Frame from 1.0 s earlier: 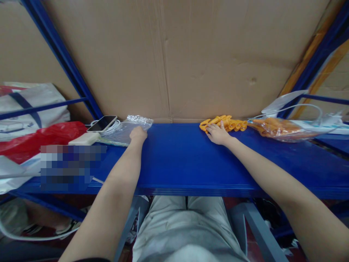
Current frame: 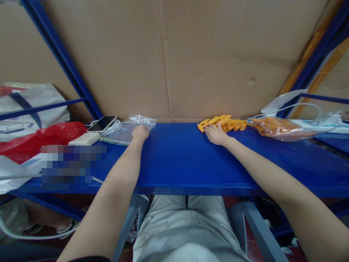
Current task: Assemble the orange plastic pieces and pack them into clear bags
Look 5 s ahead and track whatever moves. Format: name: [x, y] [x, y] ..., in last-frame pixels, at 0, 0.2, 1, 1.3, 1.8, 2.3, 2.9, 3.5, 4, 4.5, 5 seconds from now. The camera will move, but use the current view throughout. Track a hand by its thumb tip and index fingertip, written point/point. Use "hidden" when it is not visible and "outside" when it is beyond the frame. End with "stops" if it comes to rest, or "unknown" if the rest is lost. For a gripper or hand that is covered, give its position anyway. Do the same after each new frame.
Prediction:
clear bag with colorful header: [128, 130] [128, 130] [134, 129] [148, 127] [142, 126] [134, 126] [171, 128] [171, 130] [167, 129] stops
left hand: [148, 131]/[146, 131] [147, 132]/[147, 131] [150, 132]/[153, 126] [157, 133]/[164, 129] [149, 134]/[147, 130] [146, 132]/[144, 129] [170, 135]/[180, 134] [178, 135]/[175, 131] [177, 135]/[171, 131] stops

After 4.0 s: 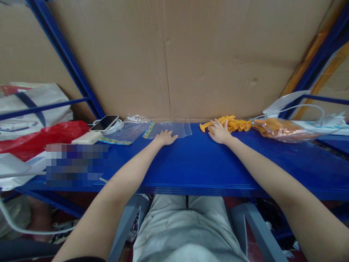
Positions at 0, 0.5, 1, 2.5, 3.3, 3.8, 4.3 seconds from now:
orange T-shaped plastic piece: [209, 126] [209, 126] [209, 126] [208, 124] [199, 130] [195, 132] [198, 130]
left hand: [178, 135]/[172, 131] [178, 135]/[172, 131] [178, 135]/[172, 131] [177, 135]/[175, 132] [182, 136]/[189, 134] [181, 134]/[184, 137] [189, 137]/[191, 139]
right hand: [209, 132]/[206, 129] [209, 131]/[207, 126] [210, 128]/[211, 125] [212, 125]/[212, 122] [203, 131]/[201, 128] [200, 133]/[196, 131] [198, 131]/[196, 126]

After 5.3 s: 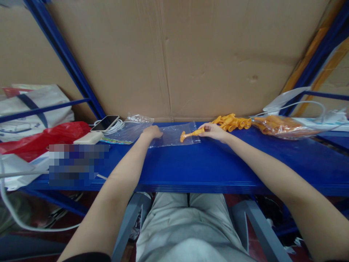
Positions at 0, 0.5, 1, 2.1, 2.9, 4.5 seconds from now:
clear bag with colorful header: [171, 135] [174, 135] [176, 134] [182, 129] [182, 129] [176, 130]
orange T-shaped plastic piece: [193, 134] [191, 133] [192, 132] hidden [171, 133] [171, 135]
left hand: [161, 134]/[157, 133] [161, 131]/[164, 128] [156, 132]/[157, 131] [167, 129]/[168, 126] [165, 129]/[167, 126] [167, 129]/[167, 131]

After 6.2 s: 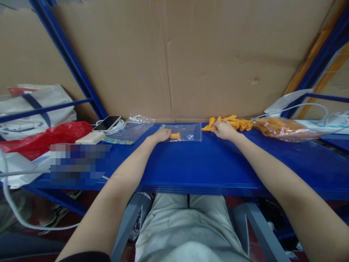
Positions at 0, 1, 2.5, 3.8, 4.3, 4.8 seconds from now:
clear bag with colorful header: hidden hidden [184, 134] [184, 133] [183, 133] [178, 130]
orange T-shaped plastic piece: [210, 128] [207, 132] [201, 132] [181, 130] [181, 130] [173, 128]
right hand: [212, 129]/[212, 128] [203, 132]/[204, 130] [209, 132]/[205, 128] [187, 133]/[186, 125] [190, 133]/[185, 130] [218, 130]/[217, 128]

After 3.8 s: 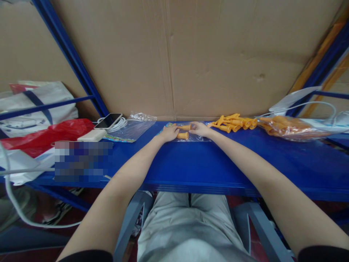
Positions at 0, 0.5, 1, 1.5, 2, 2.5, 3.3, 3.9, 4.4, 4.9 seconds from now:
clear bag with colorful header: [185, 132] [185, 131] [179, 128] [179, 129] [178, 129] [178, 129] [178, 129] [178, 129] [181, 131] [186, 134]
orange T-shaped plastic piece: [183, 128] [182, 128] [175, 126] [175, 127] [175, 127] [175, 127] [175, 127] [175, 127] [177, 128] [181, 131]
orange T-shaped plastic piece: hidden hidden [218, 126] [216, 122] [216, 124] [220, 129] [221, 133] [217, 131] [209, 127] [204, 131]
right hand: [189, 131]/[188, 123] [192, 131]/[187, 128] [221, 129]/[220, 126] [218, 119]/[220, 113] [217, 118]/[219, 109] [213, 125]/[214, 114] [224, 137]/[229, 133] [225, 134]/[223, 137] [218, 130]/[216, 129] [212, 134]/[212, 132]

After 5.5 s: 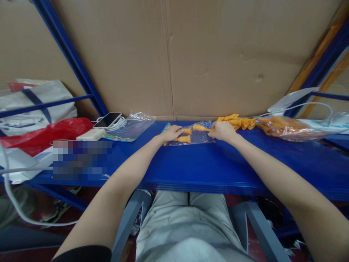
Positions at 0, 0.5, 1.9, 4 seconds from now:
orange T-shaped plastic piece: [204, 129] [205, 130] [194, 127] [192, 128]
left hand: [183, 130]/[183, 130] [188, 133]/[186, 131] [183, 124]/[183, 120] [184, 127]/[182, 123]
right hand: [211, 133]/[213, 130] [211, 133]/[214, 129] [204, 131]/[202, 124] [201, 131]/[201, 127]

